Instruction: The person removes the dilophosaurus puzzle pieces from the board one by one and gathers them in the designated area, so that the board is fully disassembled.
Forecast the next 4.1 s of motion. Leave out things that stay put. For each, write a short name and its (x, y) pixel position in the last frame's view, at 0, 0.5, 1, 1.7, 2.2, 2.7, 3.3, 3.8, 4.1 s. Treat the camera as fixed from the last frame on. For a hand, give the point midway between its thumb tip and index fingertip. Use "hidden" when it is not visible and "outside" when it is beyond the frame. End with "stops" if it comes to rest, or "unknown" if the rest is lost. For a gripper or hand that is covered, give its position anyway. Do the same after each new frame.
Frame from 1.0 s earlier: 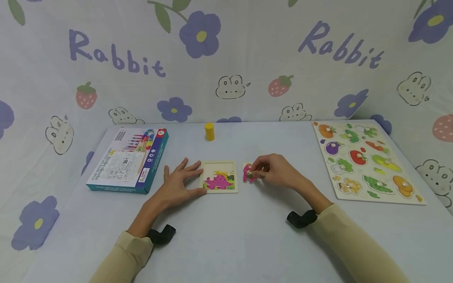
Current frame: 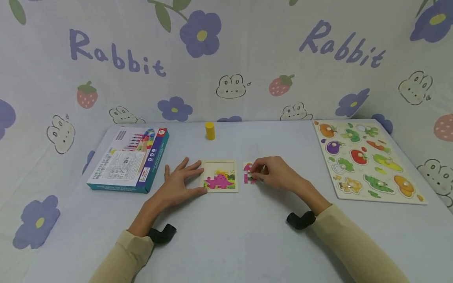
right hand: (254, 173) (254, 177) (255, 177) (236, 169) (226, 169) stops

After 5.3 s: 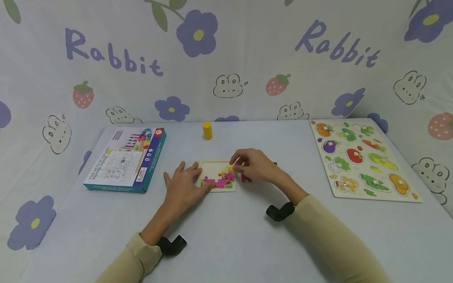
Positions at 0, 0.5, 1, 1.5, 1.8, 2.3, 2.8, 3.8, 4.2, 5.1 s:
magenta and yellow center puzzle piece: (228, 175) (247, 175) (260, 177) (260, 178) (260, 178) (260, 178) (259, 178) hidden hidden hidden
right hand: (236, 165) (251, 166) (263, 168) (263, 169) (262, 169) (262, 170) (262, 170) (242, 171) (233, 173) (234, 173)

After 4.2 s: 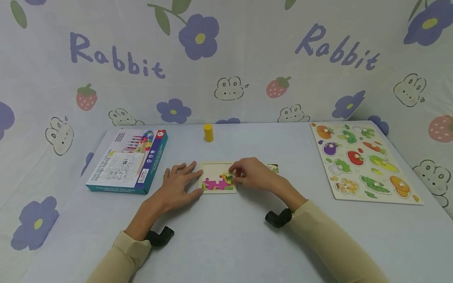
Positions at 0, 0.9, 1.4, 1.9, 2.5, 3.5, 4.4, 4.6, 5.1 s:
yellow and green right-edge puzzle piece: (228, 177) (228, 176) (227, 176) (227, 176) (237, 173) (272, 175) (274, 179) stops
right hand: (234, 174) (235, 174) (234, 171) (235, 170) (244, 168) (276, 171) (277, 174) stops

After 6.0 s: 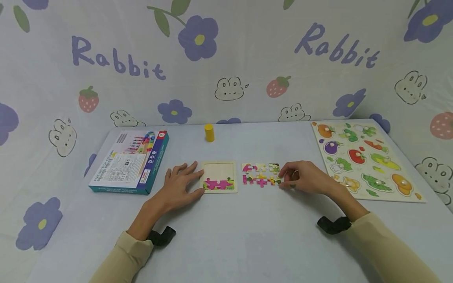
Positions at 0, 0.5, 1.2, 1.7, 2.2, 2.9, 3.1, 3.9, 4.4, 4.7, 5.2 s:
magenta and green corner puzzle piece: (210, 185) (210, 185) (210, 185) (210, 185) (210, 185) (210, 184) (210, 183) (233, 182) (248, 189) stops
right hand: (279, 178) (263, 177) (222, 179) (216, 179) (217, 177) (215, 176) (215, 175) (237, 173) (251, 180) stops

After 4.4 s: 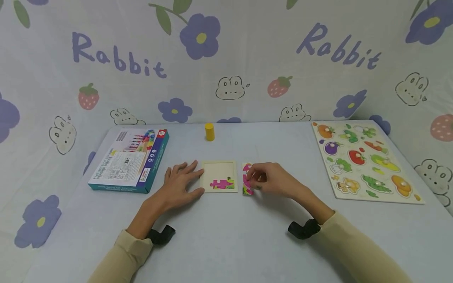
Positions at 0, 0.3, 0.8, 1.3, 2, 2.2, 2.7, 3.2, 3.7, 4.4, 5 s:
right hand: (251, 179) (253, 183) (251, 183) (252, 183) (254, 189) (254, 190) (253, 186) (239, 182) (228, 181) stops

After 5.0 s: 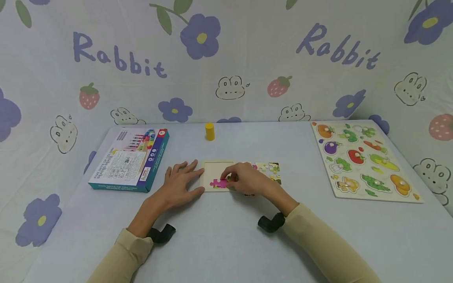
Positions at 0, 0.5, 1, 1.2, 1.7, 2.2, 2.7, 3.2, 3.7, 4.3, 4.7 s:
magenta bottom-edge puzzle piece: (220, 184) (220, 184) (220, 184) (220, 184) (219, 184) (219, 184) (219, 183) (225, 177) (257, 181) (263, 190) (262, 190)
right hand: (228, 179) (228, 179) (228, 179) (228, 179) (226, 179) (226, 178) (227, 177) (233, 171) (261, 176) (268, 185) (267, 184)

